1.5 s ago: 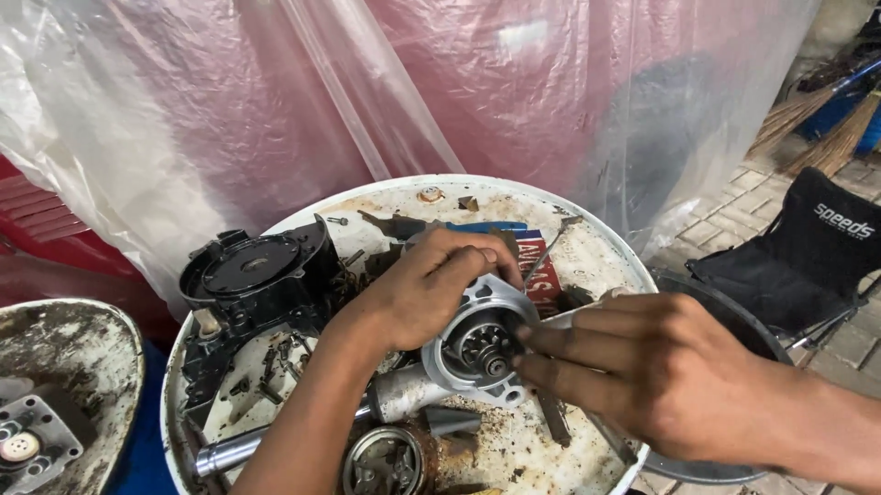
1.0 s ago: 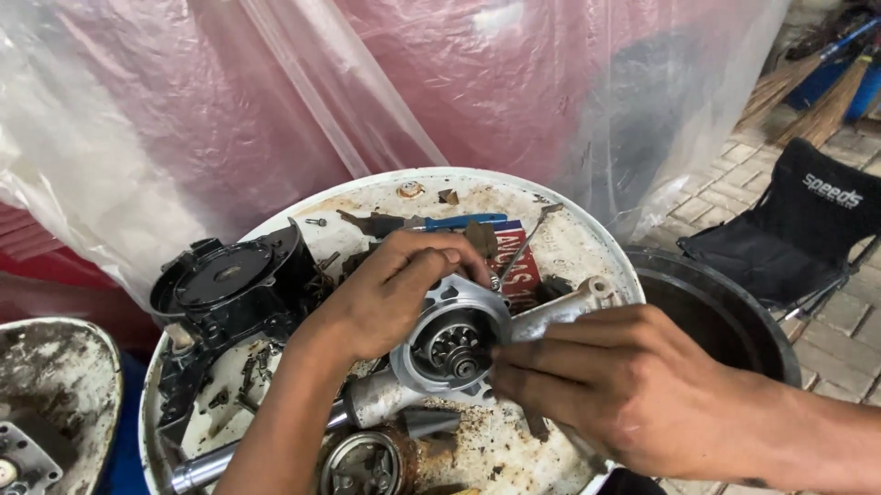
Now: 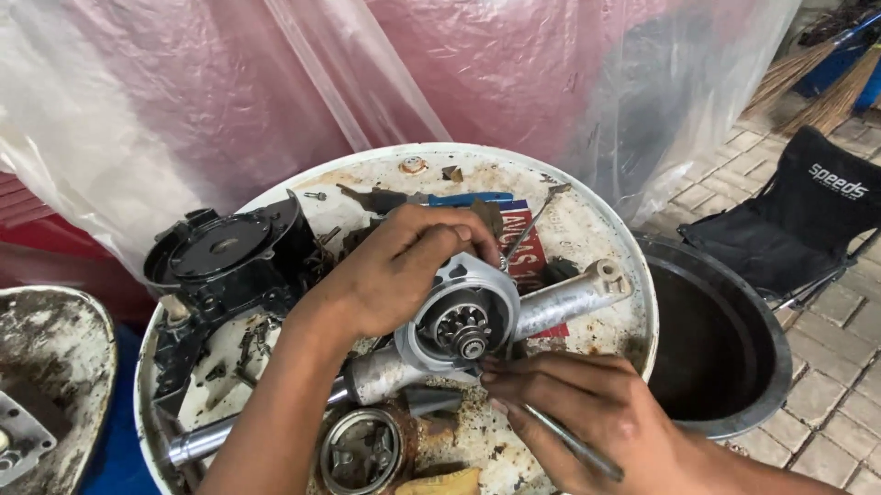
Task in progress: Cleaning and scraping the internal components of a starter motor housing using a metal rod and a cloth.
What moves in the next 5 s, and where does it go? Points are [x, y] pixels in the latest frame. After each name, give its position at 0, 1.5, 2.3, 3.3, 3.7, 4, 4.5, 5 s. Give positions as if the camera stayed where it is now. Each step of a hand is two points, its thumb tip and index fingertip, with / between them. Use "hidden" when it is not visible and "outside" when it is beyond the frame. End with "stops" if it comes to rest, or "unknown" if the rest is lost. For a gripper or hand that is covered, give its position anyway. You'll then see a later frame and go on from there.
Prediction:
thin metal rod: [548, 424] [497, 425] [521, 455] [475, 442] [457, 437] [464, 445] [484, 444] [566, 458]
right hand: [503, 412]/[481, 388] [467, 405]/[451, 399] [456, 436]/[456, 409] [502, 432]/[463, 395] [442, 459]/[443, 455] [449, 468]/[447, 461] [456, 469]/[448, 436] [501, 442]/[512, 428]

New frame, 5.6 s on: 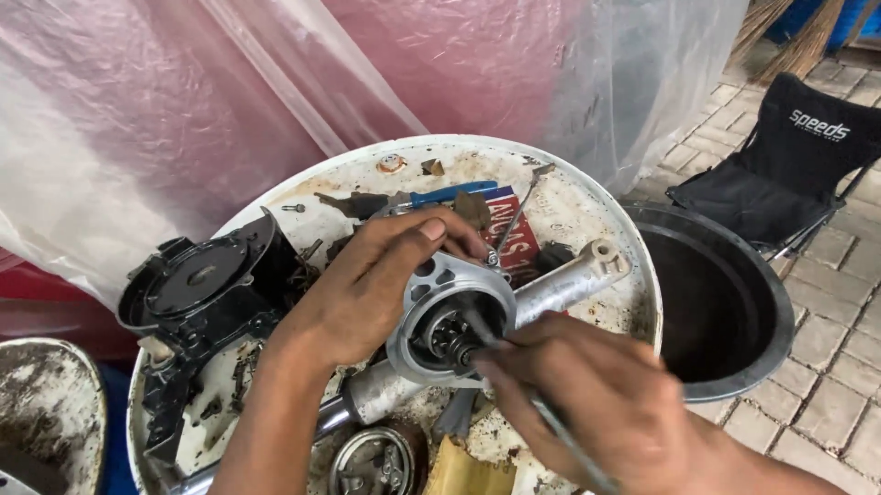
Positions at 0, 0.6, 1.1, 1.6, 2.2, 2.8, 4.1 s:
thin metal rod: [534, 399] [510, 415] [700, 391] [623, 359] [569, 365] [547, 366] [586, 380]
left hand: [443, 221]/[480, 268] [453, 219]/[493, 258] [444, 218]/[483, 249] [452, 216]/[488, 256] [451, 223]/[489, 263] [452, 222]/[485, 266] [444, 225]/[481, 264]
right hand: [479, 367]/[499, 372] [450, 398]/[463, 409] [615, 356]/[629, 370] [574, 373]/[568, 355] [512, 327]/[553, 341] [492, 340]/[496, 344] [521, 367]/[560, 373]

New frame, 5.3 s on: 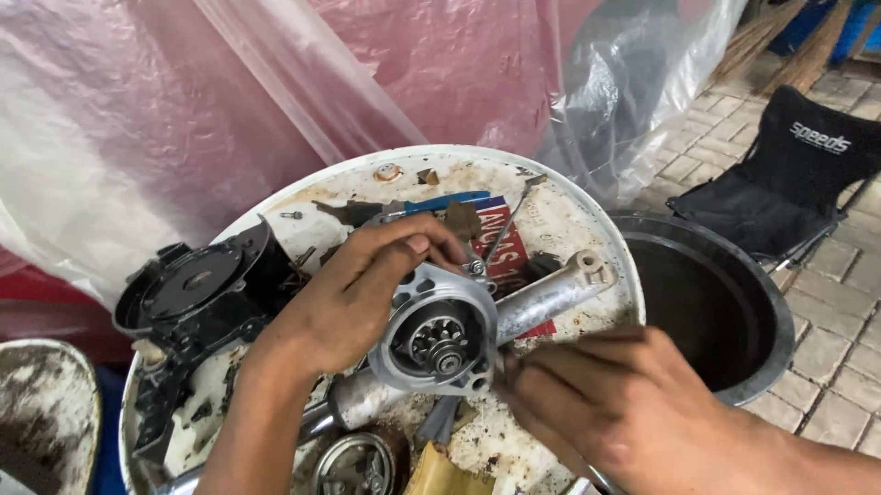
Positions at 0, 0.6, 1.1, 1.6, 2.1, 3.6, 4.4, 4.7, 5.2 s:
thin metal rod: [551, 433] [529, 402] [498, 380] [507, 436] [502, 447] hidden [454, 393] [447, 386] [449, 386]
silver starter motor: [434, 316] [439, 315] [444, 314] [436, 318] [429, 319] [424, 309] [425, 316] [418, 312] [409, 317]
left hand: [423, 235]/[463, 273] [423, 238]/[463, 272] [423, 238]/[468, 268] [425, 239]/[465, 272] [420, 239]/[459, 271] [428, 228]/[462, 262] [427, 233]/[461, 267] [424, 231]/[455, 264] [419, 233]/[444, 271]
right hand: [503, 391]/[519, 388] [512, 356]/[509, 369] [481, 432]/[502, 405] [477, 419]/[477, 410] [446, 484]/[458, 415] [603, 319]/[584, 323] [507, 334]/[521, 335] [470, 401]/[450, 365] [437, 419]/[481, 430]

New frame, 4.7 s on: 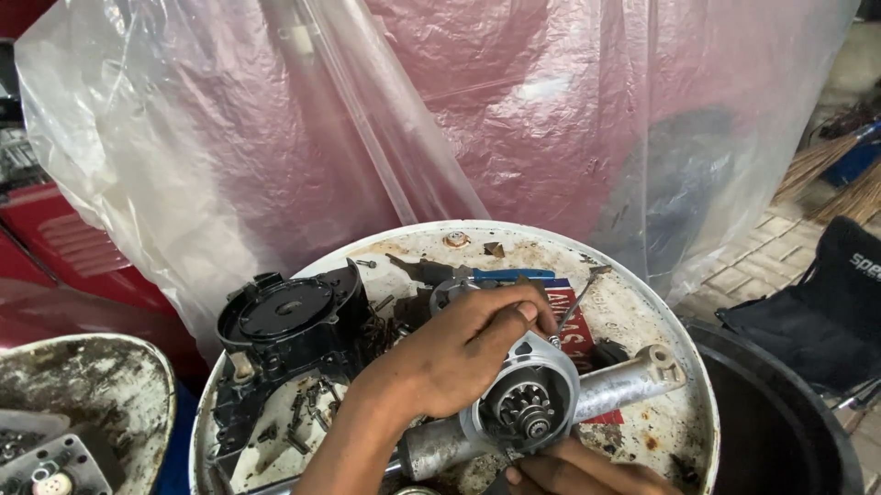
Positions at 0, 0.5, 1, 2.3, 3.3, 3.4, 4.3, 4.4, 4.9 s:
thin metal rod: [516, 461] [528, 459] [505, 471] [522, 464] hidden hidden [587, 433] [585, 431] [615, 445]
silver starter motor: [516, 380] [507, 383] [500, 389] [505, 383] [513, 375] [515, 371] [509, 378] [510, 374] [517, 376]
right hand: [537, 481]/[521, 439] [514, 491]/outside [501, 490]/outside outside unknown

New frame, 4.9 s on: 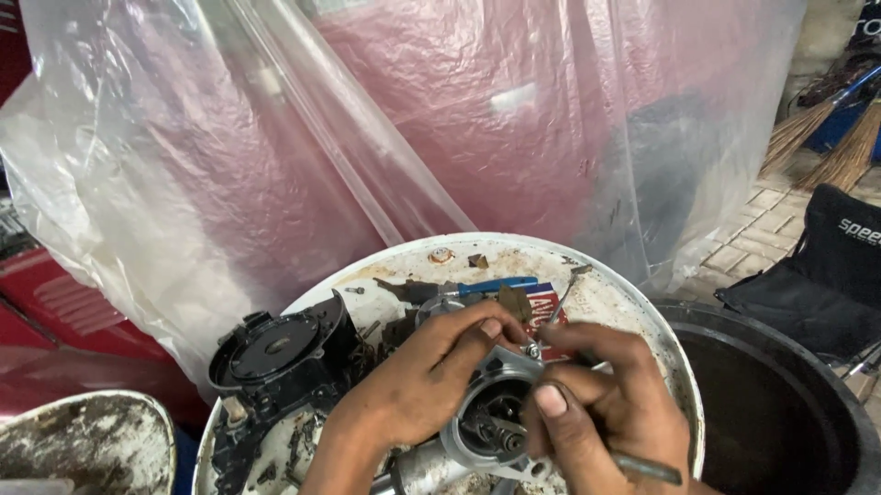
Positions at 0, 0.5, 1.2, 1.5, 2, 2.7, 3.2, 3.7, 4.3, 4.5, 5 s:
thin metal rod: [585, 451] [532, 486] [476, 476] [486, 478] [514, 470] [572, 455] [520, 475] [583, 457] [585, 429] [604, 414] [612, 398]
right hand: [544, 397]/[541, 359] [553, 455]/[484, 414] outside outside outside [578, 451]/[545, 432] outside [549, 445]/[543, 459] [565, 427]/[550, 440] [572, 421]/[554, 433] [580, 401]/[558, 427]

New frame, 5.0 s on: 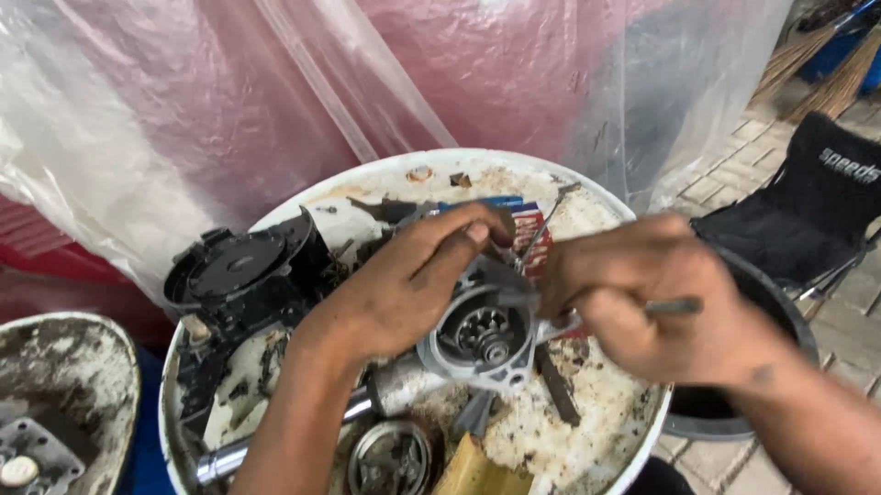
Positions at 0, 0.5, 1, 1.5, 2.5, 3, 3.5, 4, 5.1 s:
thin metal rod: [599, 302] [580, 323] [569, 337] [646, 160] [487, 140] [431, 186] [410, 219] [391, 235] hidden
small brown abrasive cloth: hidden hidden hidden [496, 224] [496, 224] [496, 224] [485, 203] [474, 182] [497, 304]
left hand: [486, 232]/[516, 258] [487, 227]/[519, 258] [482, 232]/[512, 263] [432, 187]/[470, 222] [424, 190]/[420, 168] [383, 223]/[391, 210] [377, 255]/[380, 264] [361, 285]/[370, 286] [446, 196]/[445, 235]
right hand: [567, 302]/[537, 334] [563, 313]/[536, 343] [557, 330]/[549, 365] [615, 137]/[606, 212] [458, 142]/[444, 133] [449, 185]/[444, 180] [457, 168]/[455, 170] [485, 214]/[470, 200] [525, 347]/[514, 311]

